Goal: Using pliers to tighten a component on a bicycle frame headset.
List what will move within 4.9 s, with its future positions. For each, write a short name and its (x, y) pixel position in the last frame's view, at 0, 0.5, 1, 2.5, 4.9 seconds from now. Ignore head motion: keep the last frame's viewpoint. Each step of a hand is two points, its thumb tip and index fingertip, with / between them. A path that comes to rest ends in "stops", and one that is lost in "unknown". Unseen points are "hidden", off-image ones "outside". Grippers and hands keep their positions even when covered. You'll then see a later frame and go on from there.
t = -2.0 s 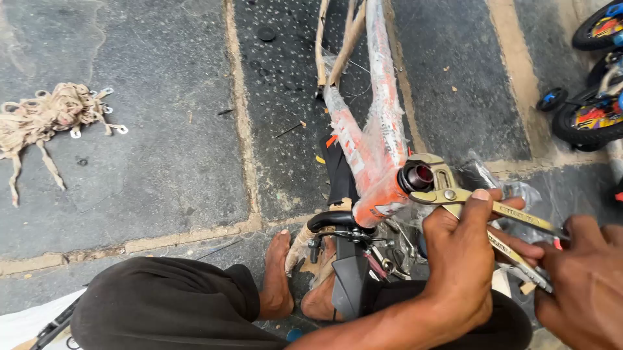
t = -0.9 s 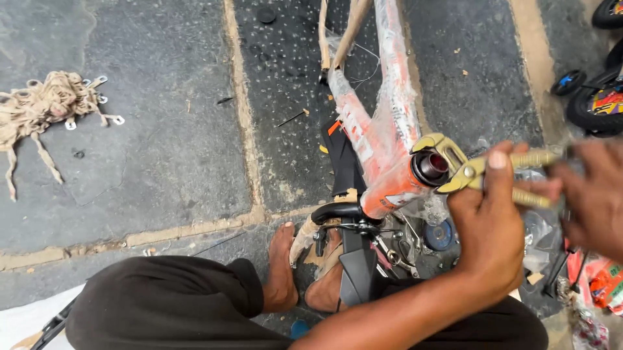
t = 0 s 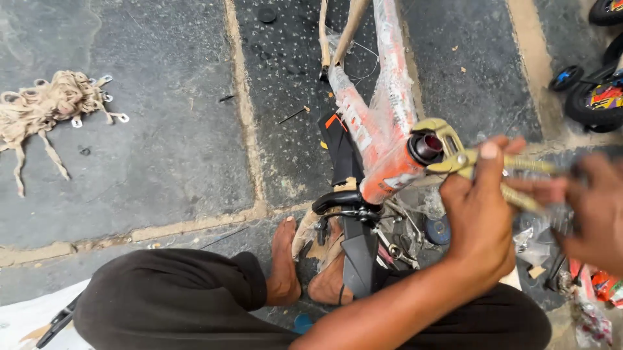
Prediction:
brass-coloured slip-joint pliers: (482, 165) (473, 171) (480, 158) (479, 165) (456, 167)
black headset locknut: (426, 147) (422, 155) (425, 150) (422, 166) (409, 172)
left hand: (487, 149)/(505, 139) (479, 158)/(506, 171) (478, 139)/(492, 126) (460, 139)/(495, 137) (453, 138)/(491, 135)
right hand: (561, 228)/(539, 179) (554, 241)/(519, 197) (540, 190)/(531, 147) (544, 184)/(542, 118) unknown

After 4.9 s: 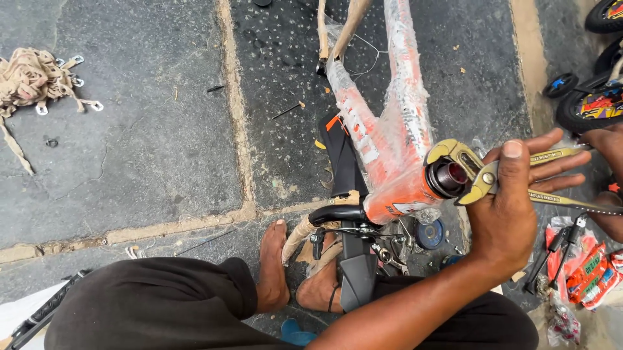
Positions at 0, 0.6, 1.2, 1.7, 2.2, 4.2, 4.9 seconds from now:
brass-coloured slip-joint pliers: (506, 178) (507, 176) (509, 172) (511, 174) (510, 214) (528, 208) (513, 208)
black headset locknut: (448, 178) (447, 164) (453, 178) (448, 174) (448, 175) (454, 150) (455, 186)
left hand: (512, 146)/(552, 146) (514, 141)/(557, 154) (513, 141)/(543, 127) (513, 143)/(545, 135) (537, 188)/(569, 216) (550, 169)/(578, 209) (525, 184)/(553, 190)

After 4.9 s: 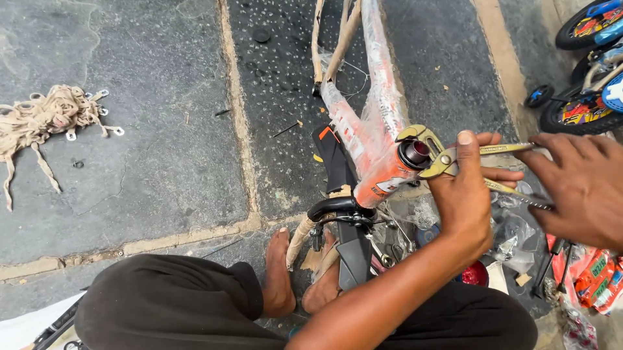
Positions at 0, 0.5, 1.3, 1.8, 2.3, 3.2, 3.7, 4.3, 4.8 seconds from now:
brass-coloured slip-joint pliers: (467, 163) (470, 167) (456, 145) (459, 161) (448, 146) (439, 148) (444, 155) (432, 145) (435, 152)
black headset locknut: (415, 153) (415, 162) (400, 135) (403, 154) (399, 148) (389, 147) (388, 154) (386, 156) (391, 163)
left hand: (463, 136)/(489, 139) (457, 137)/(487, 146) (443, 112)/(474, 133) (450, 124)/(475, 157) (435, 114)/(468, 131) (427, 115)/(461, 131) (430, 119)/(460, 146) (417, 117)/(450, 132) (416, 124)/(455, 126)
right hand: (534, 205)/(526, 146) (542, 196)/(542, 133) (530, 192)/(524, 131) (531, 194)/(523, 139) (514, 171)/(496, 114) (512, 172)/(493, 114) (513, 177)/(499, 122) (496, 152)/(471, 101) (489, 153)/(467, 92)

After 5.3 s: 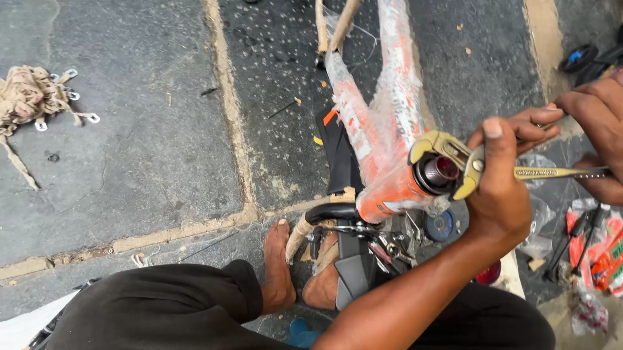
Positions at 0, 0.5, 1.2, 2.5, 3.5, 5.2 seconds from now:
brass-coloured slip-joint pliers: (496, 160) (506, 181) (530, 244) outside (452, 259) (457, 159)
black headset locknut: (437, 172) (438, 149) (477, 177) (477, 177) (477, 177) (396, 156)
plastic-wrapped orange bicycle frame with fork: (392, 136) (392, 136) (392, 136) (436, 141) (369, 116) (369, 116)
left hand: (488, 122)/(536, 150) (508, 136)/(561, 185) (562, 203)/(584, 263) (374, 260)/(360, 257) (467, 258)/(475, 262) (462, 149)/(483, 128)
right hand: (581, 166)/(564, 99) (584, 268)/(606, 197) (567, 311)/(574, 252) outside (478, 302)/(483, 284) unknown

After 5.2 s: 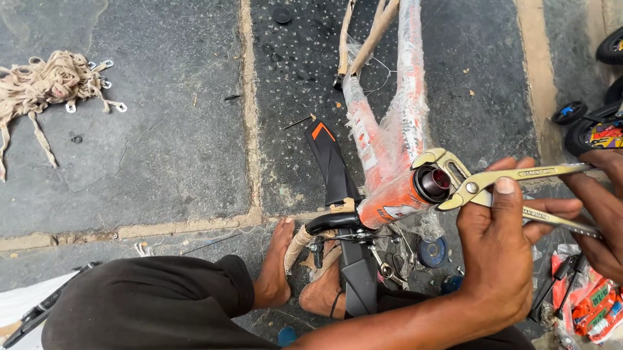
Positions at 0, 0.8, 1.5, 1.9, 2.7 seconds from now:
brass-coloured slip-joint pliers: (494, 191) (492, 213) (484, 189) (496, 195) (480, 186)
black headset locknut: (433, 183) (427, 183) (426, 186) (433, 167) (425, 187)
left hand: (505, 180)/(518, 162) (505, 186)/(535, 222) (481, 146)/(517, 160) (501, 161)/(532, 188) (473, 140)/(506, 158)

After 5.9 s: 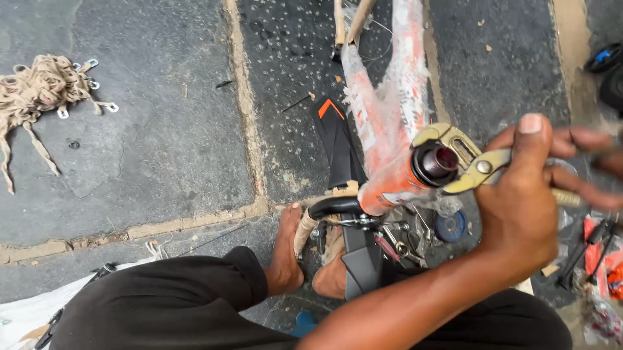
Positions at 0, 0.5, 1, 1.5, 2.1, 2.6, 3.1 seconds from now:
brass-coloured slip-joint pliers: (508, 169) (524, 164) (514, 164) (505, 186) (486, 182) (477, 183) (493, 247)
black headset locknut: (436, 163) (443, 144) (443, 180) (432, 142) (426, 195) (421, 209) (429, 180)
left hand: (521, 141)/(553, 169) (600, 151)/outside (543, 117)/(575, 126) (578, 179)/(607, 213) (501, 160)/(528, 144) (492, 152)/(505, 136) (554, 254)/(567, 291)

